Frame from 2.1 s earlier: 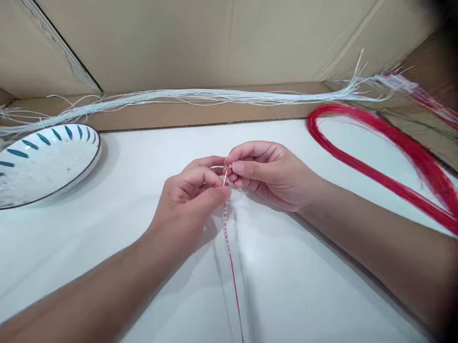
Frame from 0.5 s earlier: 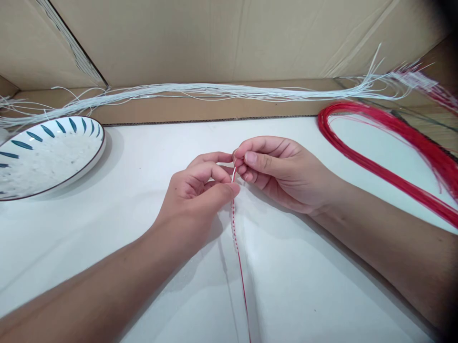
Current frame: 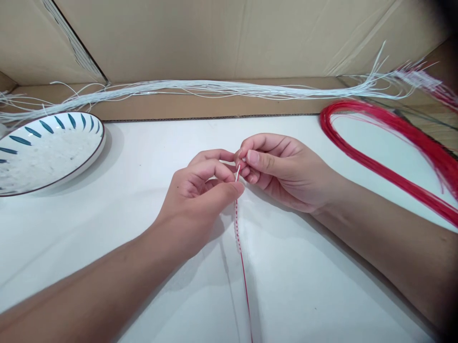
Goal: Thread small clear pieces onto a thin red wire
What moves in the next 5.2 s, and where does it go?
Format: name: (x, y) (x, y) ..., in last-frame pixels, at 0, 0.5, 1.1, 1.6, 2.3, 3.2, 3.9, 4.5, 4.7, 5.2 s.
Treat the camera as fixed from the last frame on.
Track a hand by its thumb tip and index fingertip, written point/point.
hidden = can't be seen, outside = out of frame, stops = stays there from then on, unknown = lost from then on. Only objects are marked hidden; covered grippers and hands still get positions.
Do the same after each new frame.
thin red and white wire strand with clear beads: (239, 243) (240, 245) (240, 246) (243, 244) (241, 246) (237, 247) (246, 243) stops
left hand: (244, 182)/(241, 197) (245, 184)/(241, 198) (243, 183)/(240, 196) (245, 182)/(240, 198) (242, 184)/(237, 199) (242, 186)/(239, 202) (248, 176)/(245, 193) (248, 171)/(246, 189) (251, 173)/(243, 186) (247, 174)/(244, 188)
right hand: (243, 153)/(245, 160) (240, 158)/(243, 165) (241, 160)/(239, 165) (239, 161)/(240, 158) (239, 164)/(241, 157) (235, 180)/(239, 165) (239, 165)/(243, 170) (238, 164)/(244, 169) (240, 165)/(247, 171) (237, 164)/(242, 171)

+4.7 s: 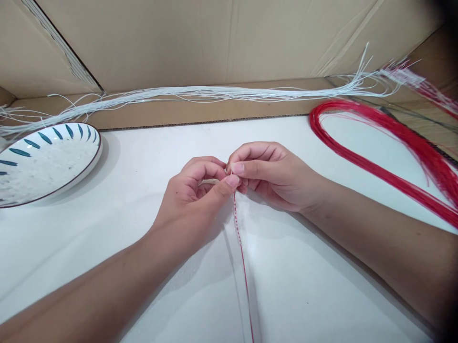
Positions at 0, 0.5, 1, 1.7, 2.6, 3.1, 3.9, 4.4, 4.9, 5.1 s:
thin red and white wire strand with clear beads: (240, 243) (240, 243) (233, 243) (227, 236) (228, 248) stops
small clear bead: hidden hidden hidden hidden (231, 166) (231, 166) (229, 168) (229, 169) (227, 172) (225, 174)
left hand: (240, 175)/(233, 188) (237, 177)/(234, 190) (228, 178)/(228, 190) (211, 170)/(215, 179) (228, 185)/(229, 198) (226, 185)/(227, 197) (229, 186)/(232, 198) stops
right hand: (228, 169)/(236, 174) (225, 168)/(232, 174) (218, 171)/(230, 174) (222, 181)/(218, 187) (230, 166)/(233, 164) (223, 161)/(229, 170) (220, 164)/(229, 175) (220, 165)/(229, 175) (221, 168)/(228, 179) (221, 172)/(225, 176)

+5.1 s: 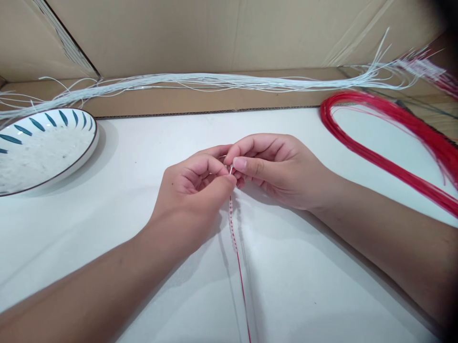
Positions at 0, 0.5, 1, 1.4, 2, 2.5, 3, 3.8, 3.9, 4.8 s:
thin red and white wire strand with clear beads: (236, 245) (236, 243) (236, 245) (231, 247) (244, 240) (239, 237) (238, 235) (249, 237) (246, 236) (223, 229)
left hand: (236, 178)/(235, 189) (235, 177)/(234, 188) (235, 179)/(234, 190) (237, 184)/(234, 194) (248, 173)/(249, 183) (244, 177)/(246, 192) (240, 176)/(243, 189) (248, 173)/(248, 180) (244, 169)/(246, 181) (208, 161)/(210, 174)
right hand: (228, 162)/(231, 168) (232, 162)/(237, 155) (231, 164)/(239, 153) (231, 176)/(238, 160) (237, 162)/(242, 141) (233, 172)/(232, 150) (234, 159)/(238, 167) (235, 156)/(245, 165) (234, 156)/(244, 167) (228, 168)/(214, 165)

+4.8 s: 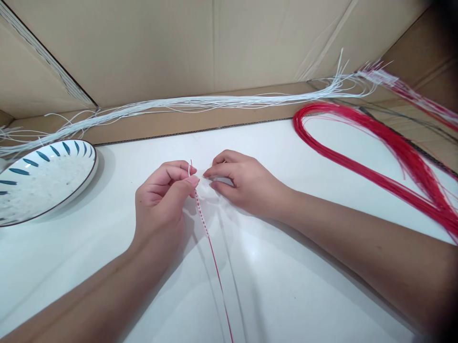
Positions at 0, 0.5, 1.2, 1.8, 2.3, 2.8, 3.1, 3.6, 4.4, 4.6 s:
thin red and white wire strand with clear beads: (208, 237) (212, 240) (215, 248) (217, 249) (219, 248) stops
left hand: (194, 179)/(194, 191) (205, 184)/(203, 194) (215, 193)/(211, 204) (215, 192)/(213, 205) (219, 194)/(214, 204) (218, 194)/(214, 203) (219, 193)/(214, 204) (221, 193)/(215, 205) (221, 193)/(216, 207) (223, 191)/(219, 204)
right hand: (215, 181)/(203, 179) (209, 184)/(208, 188) (211, 173)/(213, 173) (210, 176)/(210, 174) (209, 181)/(213, 175) (209, 179)/(213, 178) (210, 179)/(214, 175) (212, 180)/(214, 172) (211, 185)/(214, 173) (214, 182)/(212, 169)

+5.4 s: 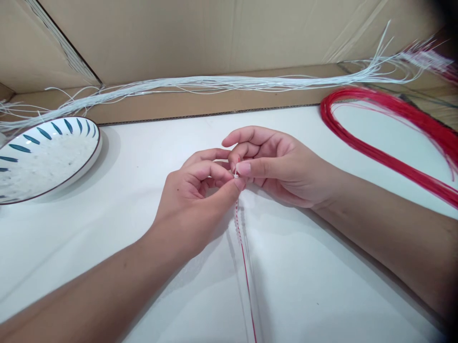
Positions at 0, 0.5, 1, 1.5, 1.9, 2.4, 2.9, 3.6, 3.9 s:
thin red and white wire strand with clear beads: (241, 242) (242, 242) (228, 232) (232, 233) (233, 239) (234, 247) stops
small clear bead: hidden hidden hidden hidden (228, 159) (235, 162) (237, 161) (236, 165) (236, 165)
left hand: (247, 178)/(243, 193) (245, 179)/(240, 180) (210, 158)/(214, 172) (215, 162)/(219, 171) (226, 170)/(228, 181) (235, 183)/(237, 192) stops
right hand: (235, 170)/(228, 146) (237, 164)/(233, 142) (229, 179)/(212, 177) (231, 176)/(220, 184) (225, 163)/(230, 168) (234, 155)/(234, 161) (232, 161)/(235, 162) (231, 166)/(234, 165) (229, 167)/(235, 165)

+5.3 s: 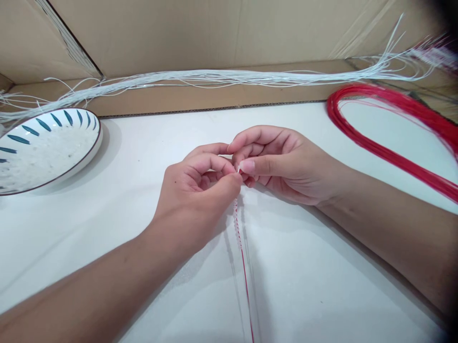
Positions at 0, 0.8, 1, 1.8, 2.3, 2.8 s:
thin red and white wire strand with clear beads: (240, 244) (249, 242) (243, 240) (231, 230) (232, 241) (235, 243)
left hand: (245, 175)/(243, 186) (252, 161)/(239, 163) (246, 177)/(243, 169) (215, 155)/(217, 164) (230, 171)/(232, 184) (239, 174)/(238, 187)
right hand: (237, 167)/(233, 152) (242, 159)/(248, 165) (241, 153)/(249, 161) (232, 177)/(217, 178) (232, 149)/(237, 161) (235, 148)/(241, 166)

